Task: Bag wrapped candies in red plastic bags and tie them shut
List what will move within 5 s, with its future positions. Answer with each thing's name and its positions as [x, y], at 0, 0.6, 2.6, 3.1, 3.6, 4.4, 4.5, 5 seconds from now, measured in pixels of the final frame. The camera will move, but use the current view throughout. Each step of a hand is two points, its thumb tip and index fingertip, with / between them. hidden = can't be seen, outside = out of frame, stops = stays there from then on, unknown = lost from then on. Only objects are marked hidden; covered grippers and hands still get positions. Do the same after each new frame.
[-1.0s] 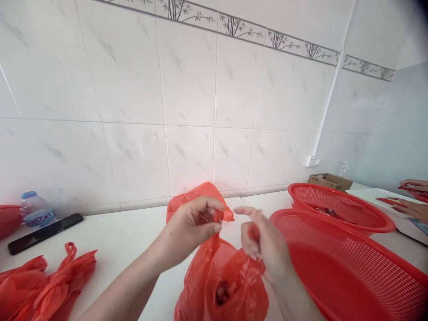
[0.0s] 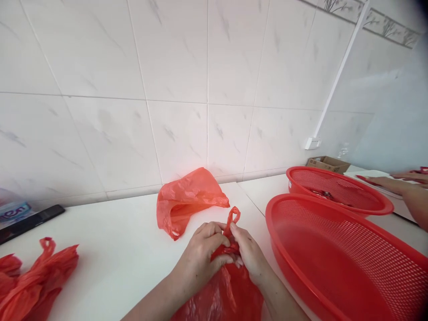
red plastic bag with candies: [222, 292] [222, 291] [220, 278] [224, 266] [81, 272] outside stops
red plastic bag: [189, 200] [189, 200] [189, 200] [189, 200] [189, 200] [189, 200] [191, 198] [210, 230]
red plastic bag: [193, 193] [193, 193] [193, 193] [193, 193] [193, 193] [193, 193] [193, 193] [213, 212]
left hand: [232, 256]/[235, 253] [218, 241]/[215, 249] outside/[224, 290] [228, 305]/[232, 277] [67, 267]/[92, 243] [171, 237]/[175, 224] [175, 226]/[177, 222] [183, 247]/[206, 240]
right hand: [232, 222]/[220, 240] [230, 241]/[224, 226] [233, 244]/[226, 239] unknown

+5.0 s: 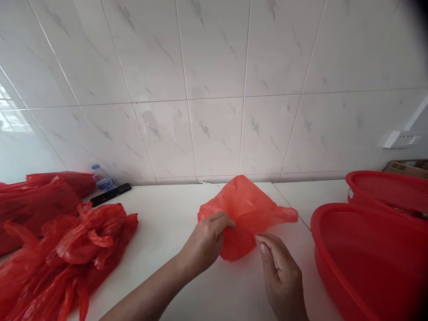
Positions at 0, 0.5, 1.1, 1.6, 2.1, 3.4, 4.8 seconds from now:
red plastic bag: [241, 225] [238, 282] [283, 230] [262, 225] [259, 232] [267, 246] [250, 260]
red plastic bag: [245, 207] [255, 237] [211, 191] [215, 190] stops
left hand: [213, 234]/[236, 233] [237, 278]/[240, 240] [224, 210]/[223, 198] [224, 218]/[226, 221] unknown

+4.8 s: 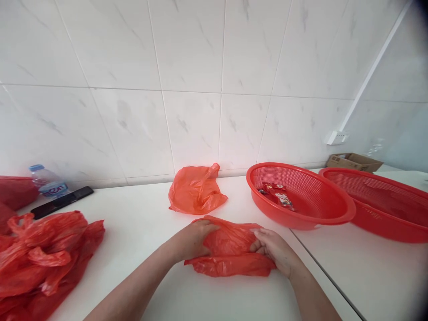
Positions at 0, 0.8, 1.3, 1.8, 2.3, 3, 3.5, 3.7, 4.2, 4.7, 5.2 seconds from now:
red plastic bag: [229, 250] [235, 240] [235, 247] [232, 247] stops
red plastic colander basket: [299, 195] [299, 195] [372, 263] [386, 282] stops
small handful of red wrapped candies: [270, 189] [270, 189] [270, 189] [282, 208] [299, 232] [227, 237] stops
handful of red and white wrapped candies: [284, 201] [284, 201] [284, 201] [284, 201] [284, 201] [284, 201] [308, 236] [298, 234] [304, 211] [238, 239] [237, 242]
left hand: [212, 249]/[222, 232] [202, 223]/[210, 217] [201, 220]/[206, 215] [203, 221]/[207, 219] [204, 221]/[208, 218] [203, 221]/[209, 216] [204, 222]/[209, 216] [203, 221]/[209, 216] [204, 222]/[210, 216] [203, 221]/[210, 213] [201, 222]/[199, 206]
right hand: [253, 230]/[249, 233] [299, 222]/[295, 213] outside/[362, 301] unknown

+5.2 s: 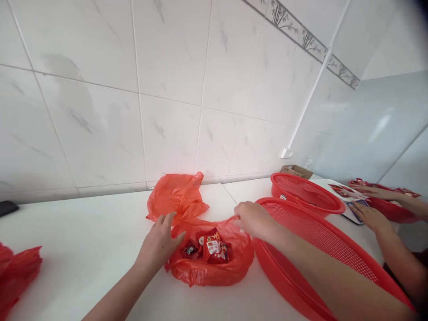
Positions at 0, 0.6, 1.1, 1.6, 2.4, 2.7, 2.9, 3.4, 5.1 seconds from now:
red plastic bag: [209, 254] [230, 244] [238, 284] [226, 292] [222, 285] [220, 287] [218, 292] [211, 301] [209, 275]
left hand: [180, 231]/[177, 216] [173, 184]/[168, 175] [191, 187]/[201, 181] [230, 230]/[233, 229] [211, 213]/[208, 224] [213, 223]/[208, 233] [200, 239]/[201, 247] [185, 271]/[181, 281] [201, 280]/[193, 234]
right hand: [233, 217]/[244, 220] [281, 181]/[279, 186] [280, 197]/[264, 198] [226, 204]/[230, 227] [239, 221]/[216, 228] [223, 229]/[216, 217] [227, 237]/[218, 227] [207, 280]/[199, 262] [218, 268]/[211, 241]

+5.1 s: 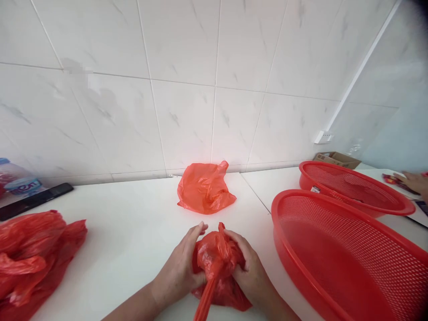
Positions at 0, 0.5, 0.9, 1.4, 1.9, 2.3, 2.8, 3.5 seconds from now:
red plastic bag: [219, 267] [220, 273] [223, 279] [178, 300] outside outside outside hidden
red plastic bag: [205, 187] [205, 187] [205, 187] [205, 187] [205, 187] [205, 187] [204, 188] [203, 235]
right hand: [231, 260]/[224, 232] [235, 244]/[231, 239] [247, 236]/[242, 238] [242, 244]/[239, 243] [235, 246]/[235, 245] [229, 233]/[228, 221] [233, 226]/[234, 212] [258, 244]/[254, 245]

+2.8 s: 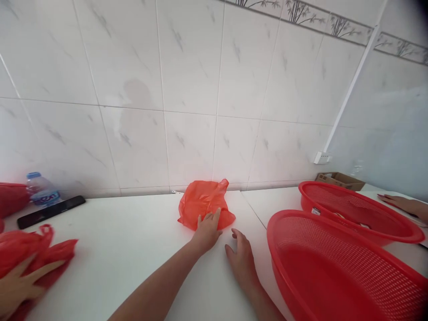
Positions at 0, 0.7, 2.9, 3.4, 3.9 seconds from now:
red plastic bag: [204, 205] [200, 253] [234, 298] outside [235, 308]
left hand: [219, 231]/[223, 212] [199, 238]/[204, 236] outside [215, 252]/[207, 278] [213, 303]/[205, 307]
right hand: [230, 246]/[232, 231] [252, 265]/[248, 265] unknown

